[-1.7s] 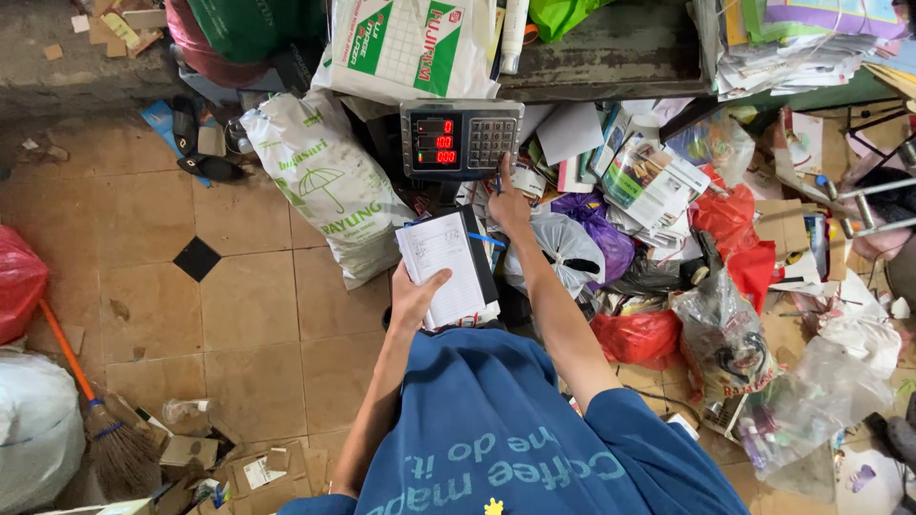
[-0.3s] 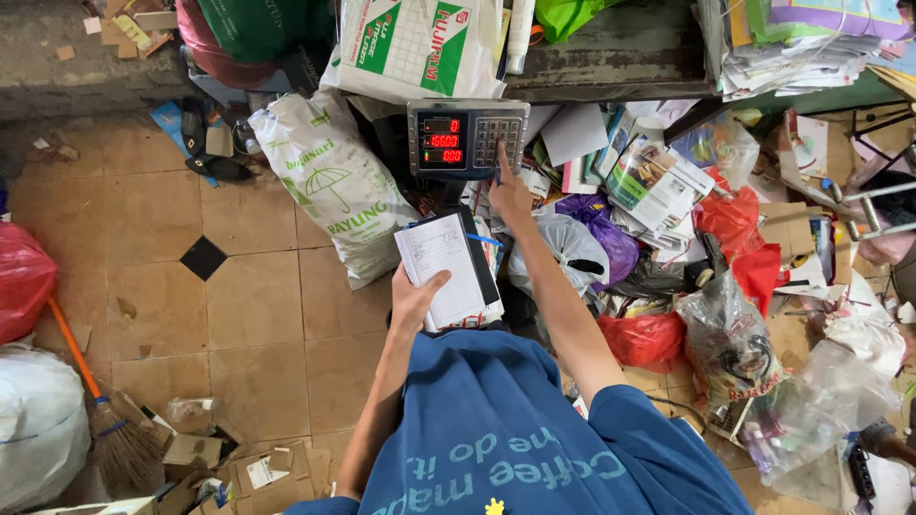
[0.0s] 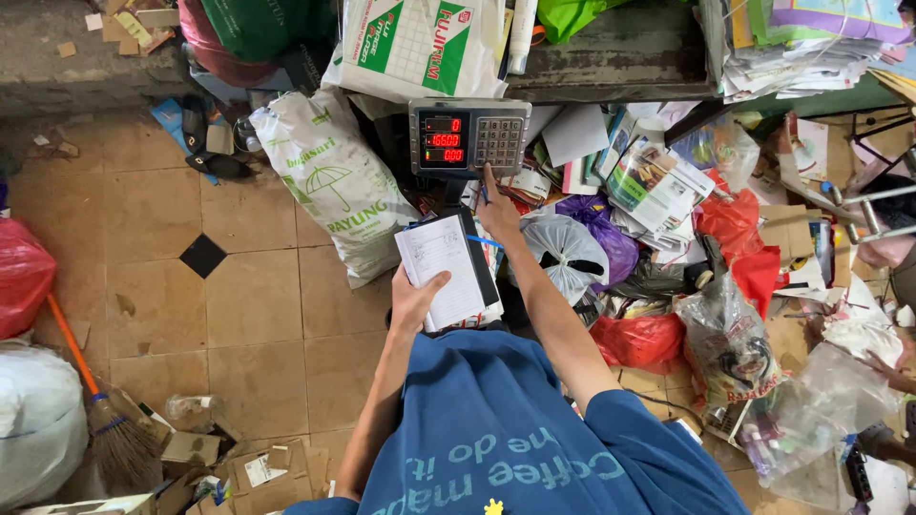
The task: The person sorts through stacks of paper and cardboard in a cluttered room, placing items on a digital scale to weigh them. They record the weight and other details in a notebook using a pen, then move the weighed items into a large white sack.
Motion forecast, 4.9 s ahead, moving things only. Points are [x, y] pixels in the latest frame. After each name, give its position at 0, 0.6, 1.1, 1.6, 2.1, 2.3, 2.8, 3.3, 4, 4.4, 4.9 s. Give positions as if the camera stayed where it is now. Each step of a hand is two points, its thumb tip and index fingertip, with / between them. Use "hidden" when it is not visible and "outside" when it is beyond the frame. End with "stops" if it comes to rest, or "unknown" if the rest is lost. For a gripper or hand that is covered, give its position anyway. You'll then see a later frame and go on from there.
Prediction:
blue pen: [484, 193] [479, 190] [505, 188] [512, 169] [498, 165] [493, 163] hidden hidden [495, 192] [489, 186] [506, 214]
right hand: [480, 197]/[490, 160] [476, 194]/[482, 159] [496, 198]/[517, 162] [504, 170]/[521, 131] [492, 176]/[505, 135] [486, 171]/[494, 133] [481, 189]/[489, 144] [482, 184]/[497, 140] [492, 201]/[505, 155] [485, 194]/[501, 150] [469, 295]/[474, 274]

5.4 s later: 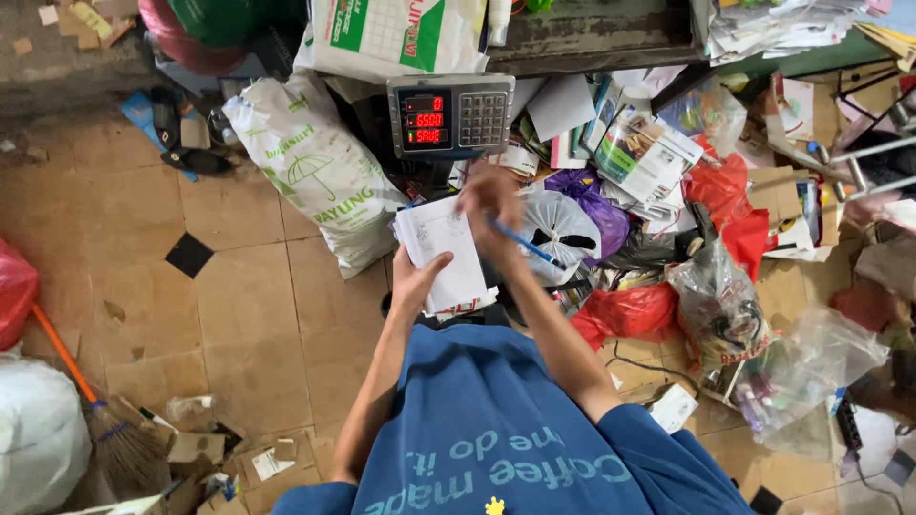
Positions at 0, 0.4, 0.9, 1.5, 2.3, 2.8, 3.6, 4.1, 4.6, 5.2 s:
black-covered notebook: [441, 253] [442, 247] [437, 236] [426, 262] [406, 272] [399, 315] [399, 365] [403, 378] [410, 367] [407, 375]
blue pen: [521, 240] [513, 241] [510, 265] [492, 286] [466, 304] [474, 298] [418, 309] [418, 310] [418, 313] [446, 348]
tied paper bundle with red-and-white top sheet: [465, 305] [465, 305] [465, 305] [465, 305] [465, 305] [465, 305] [403, 268] [411, 269] [420, 277] [449, 320]
left hand: [450, 255]/[435, 234] [448, 252]/[438, 230] [448, 243]/[426, 219] [432, 270]/[418, 245] [409, 279]/[398, 255] [405, 315]/[391, 299] [403, 366]/[388, 359] [408, 380]/[393, 371] [415, 368]/[401, 357] [409, 378]/[395, 362]
right hand: [467, 193]/[472, 187] [457, 211]/[474, 221] [460, 238]/[473, 241] [446, 252]/[460, 261] [420, 267]/[434, 277] [470, 290]/[469, 284] [424, 318]/[430, 303] [435, 317]/[434, 308] [436, 317]/[438, 316] [463, 350]/[464, 349]

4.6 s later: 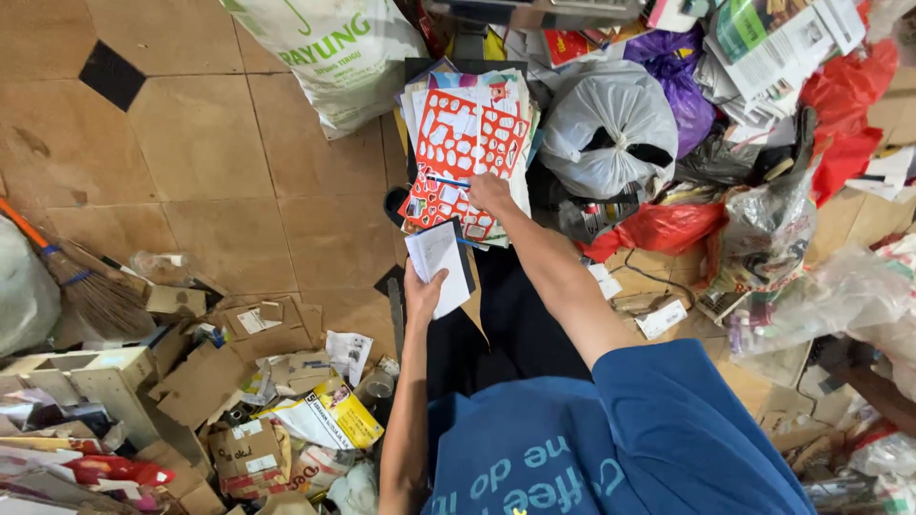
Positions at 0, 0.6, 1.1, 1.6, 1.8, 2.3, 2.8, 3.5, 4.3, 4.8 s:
black-covered notebook: [439, 266] [436, 277] [558, 135] [572, 72] [579, 62] [580, 50] [582, 44] [584, 62] [581, 27] [578, 39]
blue pen: [449, 182] [480, 235] [478, 231] [485, 218] [489, 214] stops
tied paper bundle with red-and-white top sheet: [468, 154] [496, 221] [492, 224] [504, 213] [507, 211] [506, 217] stops
left hand: [447, 270]/[429, 251] [439, 282]/[422, 258] [506, 155]/[555, 58] [518, 95]/outside [522, 92]/outside [526, 80]/outside [527, 75]/outside [529, 94]/outside [529, 61]/outside [526, 75]/outside
right hand: [472, 192]/[473, 189] [501, 241]/[501, 239] [499, 242]/[499, 239] [513, 233]/[509, 230] [513, 226]/[510, 224] [516, 228]/[511, 225] stops

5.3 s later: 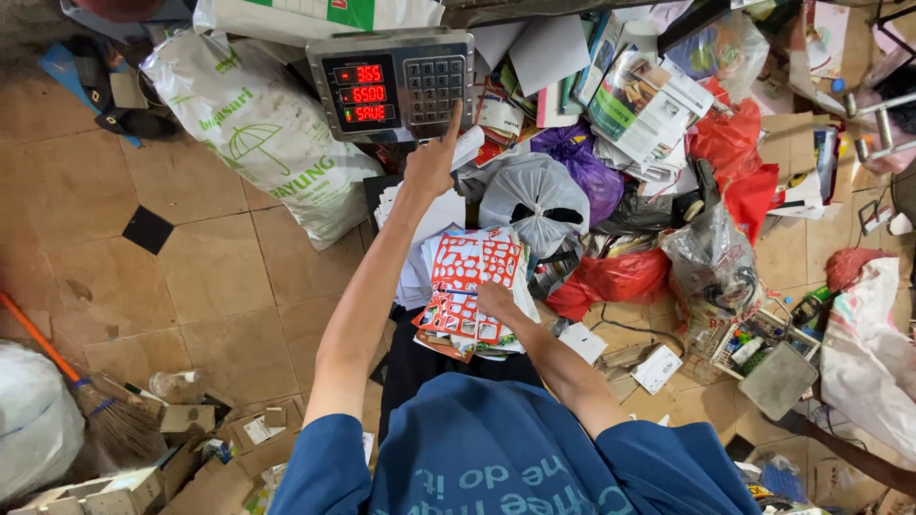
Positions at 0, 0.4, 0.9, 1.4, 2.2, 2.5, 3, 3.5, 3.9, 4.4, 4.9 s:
black-covered notebook: [467, 146] [469, 141] [466, 143] [470, 136] [376, 357] [370, 352] [367, 368] [384, 361] [411, 303] [424, 290] [422, 271]
blue pen: [459, 292] [459, 293] [458, 293] [458, 290] [443, 270] [426, 249] [424, 268] [432, 280] [494, 284] [478, 278] [467, 269]
tied paper bundle with red-and-white top sheet: [474, 290] [474, 293] [475, 295] [472, 292] [412, 285] [384, 286] [406, 266] [408, 298] [443, 439] stops
left hand: [443, 178]/[456, 101] [444, 171]/[456, 94] [443, 170]/[454, 94] [447, 168]/[453, 90] [380, 360]/[365, 335] [372, 357]/[362, 336] [368, 374]/[359, 348] [388, 366]/[377, 342] [415, 305]/[383, 289] [422, 300]/[393, 284] [418, 279]/[412, 257]
right hand: [483, 299]/[480, 299] [480, 300]/[479, 300] [481, 299]/[482, 300] [481, 299]/[477, 298] [464, 276]/[464, 275] [445, 251]/[446, 251] [443, 279]/[445, 277] [441, 297]/[435, 281] [477, 265]/[480, 263] [456, 252]/[453, 235] [449, 245]/[449, 222]

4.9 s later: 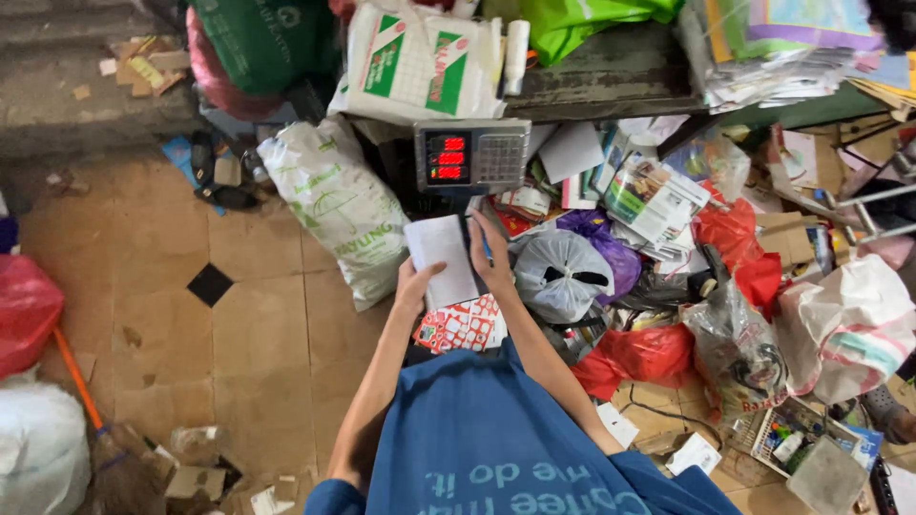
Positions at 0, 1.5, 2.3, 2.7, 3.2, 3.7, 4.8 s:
black-covered notebook: [444, 260] [421, 259] [431, 256] [427, 254] stops
blue pen: [485, 246] [483, 282] [499, 295] [504, 292] stops
left hand: [441, 265]/[435, 251] [428, 268]/[408, 245] [439, 263]/[425, 242] stops
right hand: [471, 222]/[471, 209] [442, 254]/[457, 258] [451, 254]/[471, 268] [452, 250]/[471, 263] [458, 246]/[476, 261] stops

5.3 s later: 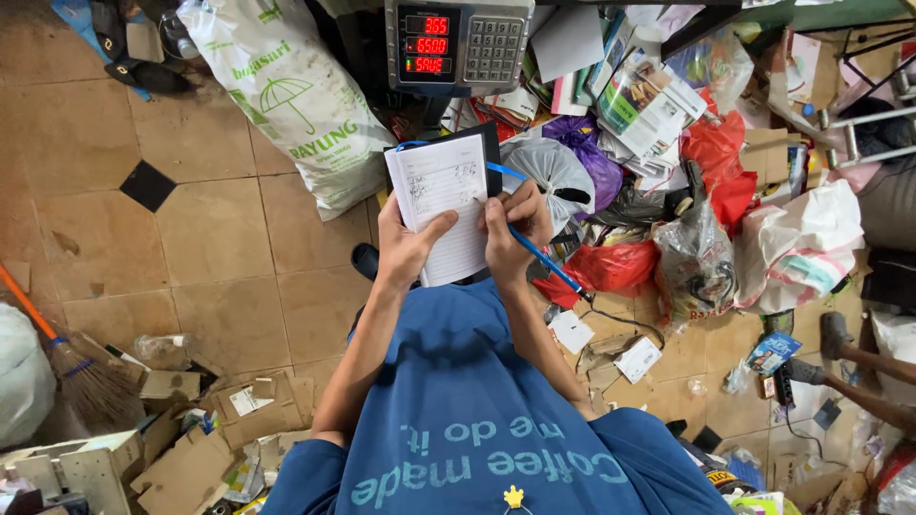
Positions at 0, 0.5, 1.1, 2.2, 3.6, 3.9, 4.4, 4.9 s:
black-covered notebook: [444, 205] [441, 207] [408, 195] [457, 205] [437, 228] [441, 195] [499, 164] [520, 150]
blue pen: [540, 255] [556, 261] [432, 204] [523, 180] [482, 187] [447, 228] [572, 207] [563, 144]
left hand: [455, 214]/[437, 185] [449, 214]/[433, 183] [405, 197]/[392, 173] [392, 189]/[441, 175] [428, 237]/[437, 232] [425, 223]/[445, 228] [489, 203]/[500, 194] [517, 196]/[533, 178]
right hand: [494, 197]/[512, 220] [524, 202]/[531, 224] [455, 232]/[456, 225] [474, 222]/[507, 209] [475, 184]/[470, 183] [453, 250]/[451, 238] [572, 235]/[562, 238] [555, 179]/[568, 155]

